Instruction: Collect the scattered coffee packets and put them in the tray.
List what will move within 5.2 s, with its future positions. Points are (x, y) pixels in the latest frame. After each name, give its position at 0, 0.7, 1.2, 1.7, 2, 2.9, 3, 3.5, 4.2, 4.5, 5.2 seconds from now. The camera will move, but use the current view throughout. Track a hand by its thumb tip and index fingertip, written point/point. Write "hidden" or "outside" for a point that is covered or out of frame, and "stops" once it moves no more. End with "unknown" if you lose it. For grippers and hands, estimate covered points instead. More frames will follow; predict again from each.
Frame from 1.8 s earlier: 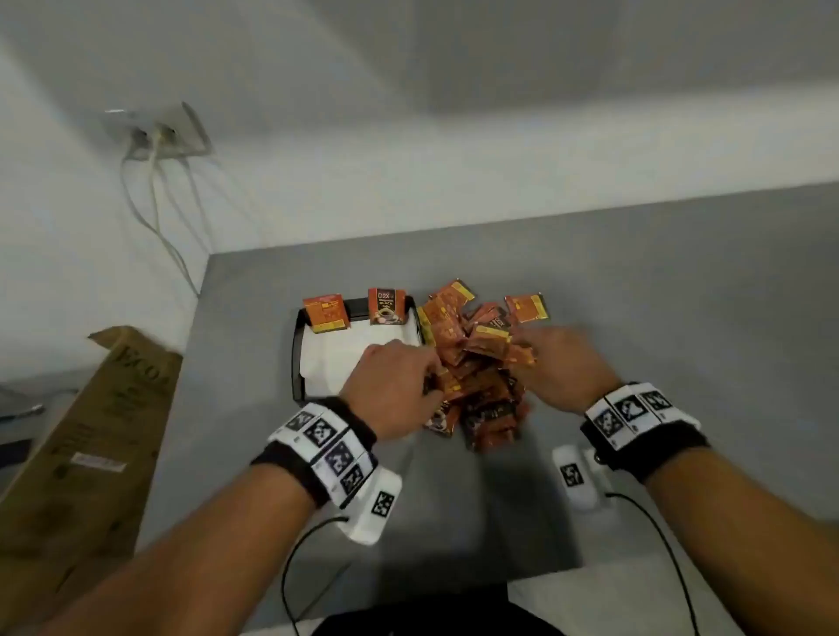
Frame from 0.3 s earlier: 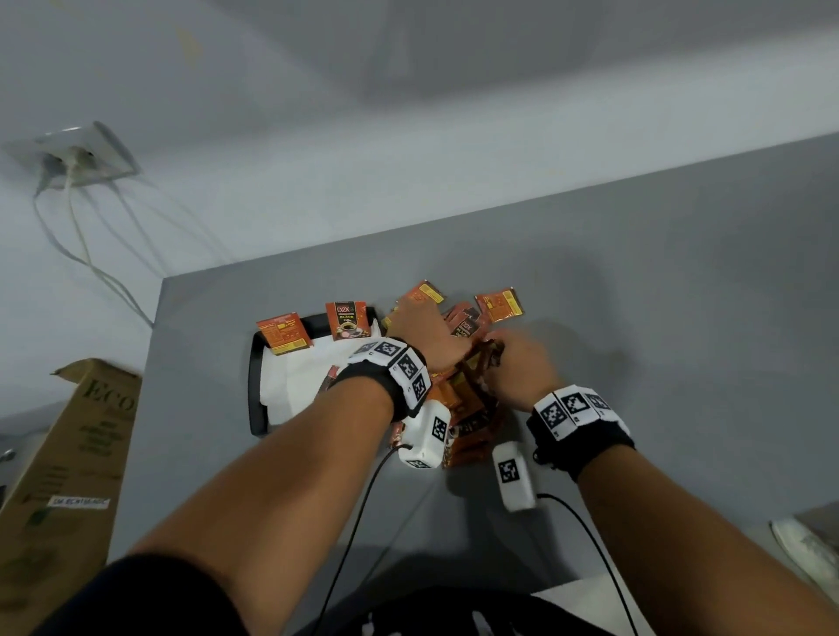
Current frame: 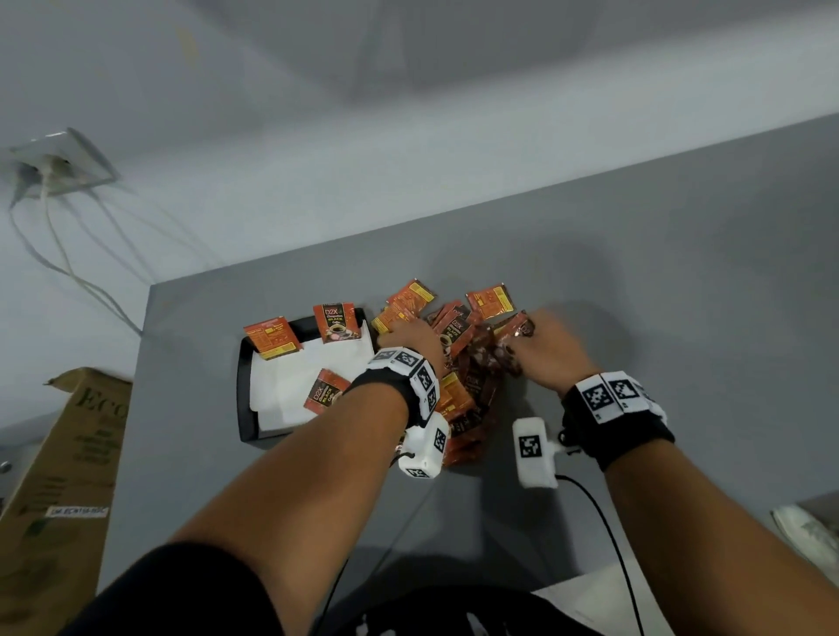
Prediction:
bunch of orange coffee packets: (509, 333) (462, 331) (448, 324) (448, 319) (483, 300) (505, 361) (509, 360) (505, 346) (507, 341) (492, 340) (510, 348)
left hand: (437, 355)/(405, 326) (423, 335)/(421, 308) (421, 295)/(420, 311) (426, 352)/(407, 321) (427, 365)/(408, 326) (435, 407)/(431, 365) (429, 410)/(423, 365) (437, 408)/(430, 373) (444, 442)/(448, 377) (441, 435)/(445, 372) (451, 410)/(463, 388)
right hand: (507, 335)/(508, 352) (462, 338)/(467, 326) (460, 336)/(459, 335) (448, 338)/(448, 336) (476, 313)/(480, 310) (517, 385)/(532, 355) (517, 386)/(536, 353) (515, 366)/(507, 352) (502, 367)/(497, 352) (493, 362)/(487, 335) (506, 357)/(491, 351)

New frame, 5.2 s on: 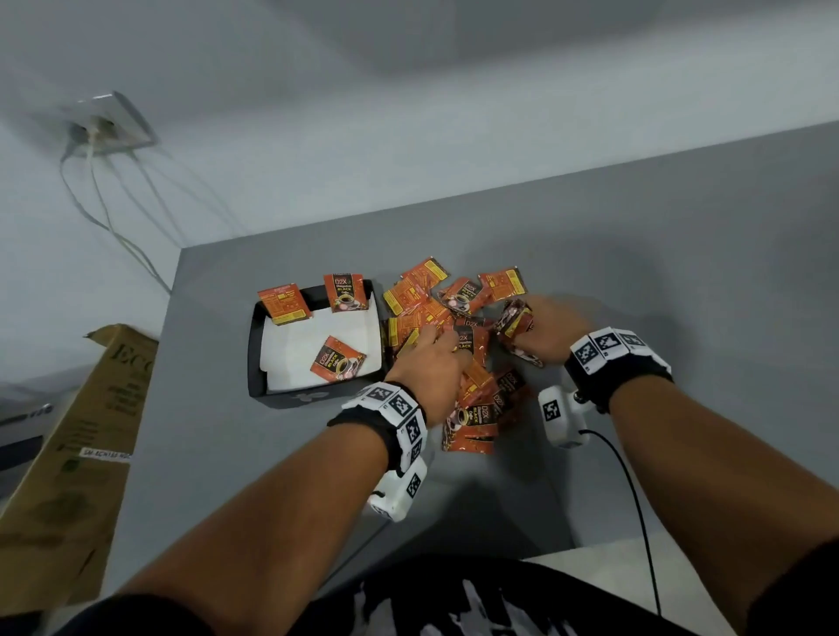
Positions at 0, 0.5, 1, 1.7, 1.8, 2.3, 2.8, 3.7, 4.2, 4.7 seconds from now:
bunch of orange coffee packets: (515, 327) (513, 309) (313, 311) (277, 370) (274, 369) (271, 365) (277, 370) (282, 372) (283, 371) (317, 373)
bunch of orange coffee packets: hidden (447, 326) (299, 321) hidden hidden hidden hidden hidden hidden hidden
left hand: (452, 382)/(466, 363) (457, 330)/(447, 322) (291, 335)/(304, 310) (315, 392)/(308, 364) (319, 389)/(309, 365) (306, 393)/(300, 368) (293, 378)/(301, 368) (315, 386)/(309, 360) (294, 349)/(299, 349) (344, 323)/(350, 309)
right hand: (511, 335)/(496, 328) (516, 315)/(513, 310) (354, 316)/(350, 297) (308, 383)/(320, 357) (302, 380)/(319, 364) (317, 375)/(322, 360) (328, 365)/(324, 354) (318, 394)/(329, 367) (322, 393)/(328, 355) (429, 309)/(430, 303)

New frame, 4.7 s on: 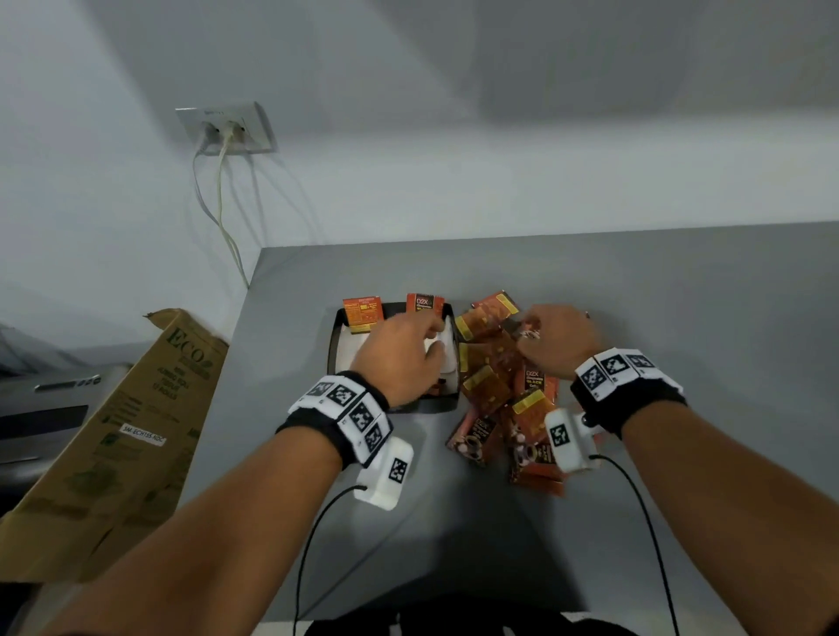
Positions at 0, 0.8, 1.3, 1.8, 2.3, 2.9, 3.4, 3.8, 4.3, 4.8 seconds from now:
bunch of orange coffee packets: hidden (541, 387) (532, 377) (534, 376) (595, 343) (599, 353) (541, 408) (542, 418) (538, 410) (560, 408)
bunch of orange coffee packets: hidden hidden hidden (504, 452) (546, 380) (544, 379) (532, 434) (533, 455) (523, 457) (542, 467)
left hand: (439, 342)/(443, 329) (504, 383)/(505, 362) (486, 446)/(493, 404) (489, 459)/(497, 421) (539, 406)/(528, 384) (537, 388)/(540, 370) (533, 436)/(530, 400) (523, 461)/(529, 434) (506, 454)/(520, 433) (528, 469)/(543, 449)
right hand: (516, 341)/(514, 335) (559, 403)/(549, 365) (527, 398)/(539, 363) (538, 398)/(535, 361) (580, 354)/(570, 345) (581, 363)/(581, 356) (543, 437)/(531, 407) (544, 444)/(531, 400) (535, 438)/(541, 393) (560, 424)/(560, 407)

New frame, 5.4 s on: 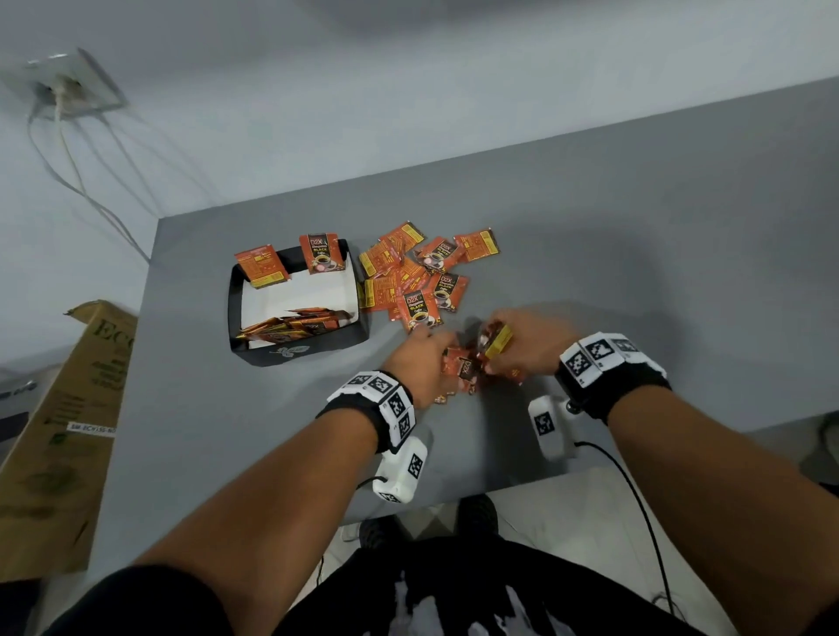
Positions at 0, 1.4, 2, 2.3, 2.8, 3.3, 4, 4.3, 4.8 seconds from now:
bunch of orange coffee packets: (494, 341) (461, 355) (479, 330) (474, 332) (441, 299) (282, 275) (274, 302) (274, 301) (302, 292)
bunch of orange coffee packets: (458, 366) (431, 340) (439, 311) (439, 304) (362, 246) (271, 280) hidden hidden hidden
left hand: (462, 386)/(456, 340) (432, 357)/(432, 331) (442, 310)/(415, 300) (441, 304)/(427, 288) (367, 256)/(366, 244) (271, 292)/(261, 282) (290, 351)/(287, 295) (291, 345)/(286, 309) (319, 269)/(324, 252)
right hand: (484, 369)/(488, 341) (453, 376)/(461, 348) (480, 346)/(497, 314) (478, 333)/(482, 322) (437, 301)/(431, 284) (305, 281)/(292, 263) (276, 337)/(308, 307) (281, 341)/(304, 292) (421, 250)/(419, 246)

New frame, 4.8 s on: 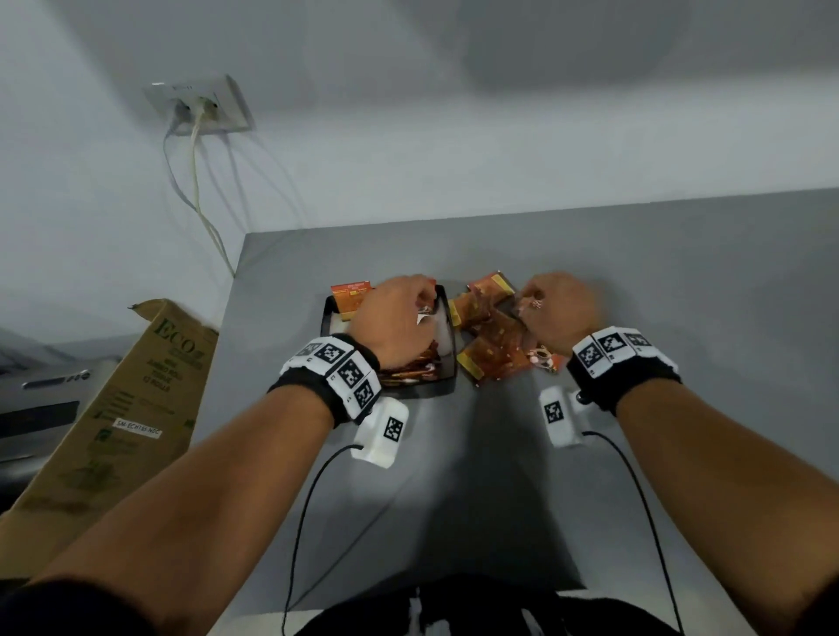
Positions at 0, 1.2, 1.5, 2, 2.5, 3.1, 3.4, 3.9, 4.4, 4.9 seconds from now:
bunch of orange coffee packets: hidden (534, 308) (531, 319) (539, 299) (541, 323) (579, 304) (579, 306) (525, 271) (507, 290) (517, 301)
bunch of orange coffee packets: hidden (539, 362) (533, 356) (532, 383) (527, 360) (521, 335) (521, 338) (534, 352) (534, 351) (534, 367)
left hand: (430, 320)/(435, 302) (535, 372)/(522, 350) (540, 365)/(512, 334) (527, 388)/(511, 352) (519, 324)/(509, 291) (510, 334)/(503, 311) (509, 323)/(509, 298) (528, 359)/(518, 332) (535, 369)/(512, 325) (528, 384)/(518, 334)
right hand: (525, 310)/(521, 304) (532, 313)/(526, 287) (531, 325)/(526, 302) (529, 301)/(537, 287) (545, 328)/(546, 305) (582, 322)/(577, 297) (579, 320)/(587, 296) (528, 290)/(516, 264) (510, 305)/(504, 281) (528, 321)/(520, 288)

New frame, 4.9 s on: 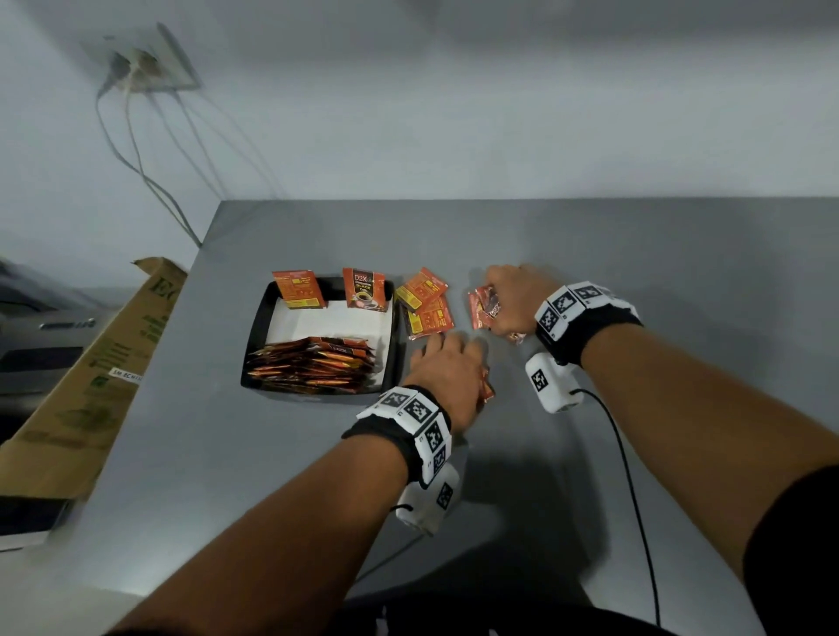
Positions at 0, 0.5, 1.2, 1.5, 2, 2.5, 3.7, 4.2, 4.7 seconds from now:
bunch of orange coffee packets: (312, 372) (312, 372) (312, 372) (312, 372) (312, 372) (312, 372) (285, 377) (309, 376) (308, 375)
bunch of orange coffee packets: (319, 351) (319, 351) (319, 351) (319, 351) (319, 351) (319, 351) (296, 357) (308, 361) (308, 361)
bunch of orange coffee packets: (485, 307) (466, 264) (463, 292) (499, 301) (501, 308) (437, 270) (313, 332) (317, 346) (318, 346)
bunch of orange coffee packets: (485, 387) (481, 347) (480, 363) (476, 362) (482, 376) (360, 268) (301, 324) hidden hidden
left hand: (474, 406)/(475, 347) (470, 363)/(454, 321) (484, 384)/(462, 347) (484, 370)/(457, 337) (473, 392)/(459, 346) (356, 281)/(352, 261) (295, 340)/(314, 310) (302, 406)/(317, 339) (309, 404)/(318, 330)
right hand: (492, 332)/(493, 291) (474, 294)/(472, 275) (490, 318)/(481, 309) (514, 331)/(495, 288) (513, 335)/(511, 295) (443, 280)/(448, 266) (290, 358)/(330, 324) (312, 403)/(330, 338) (308, 402)/(324, 330)

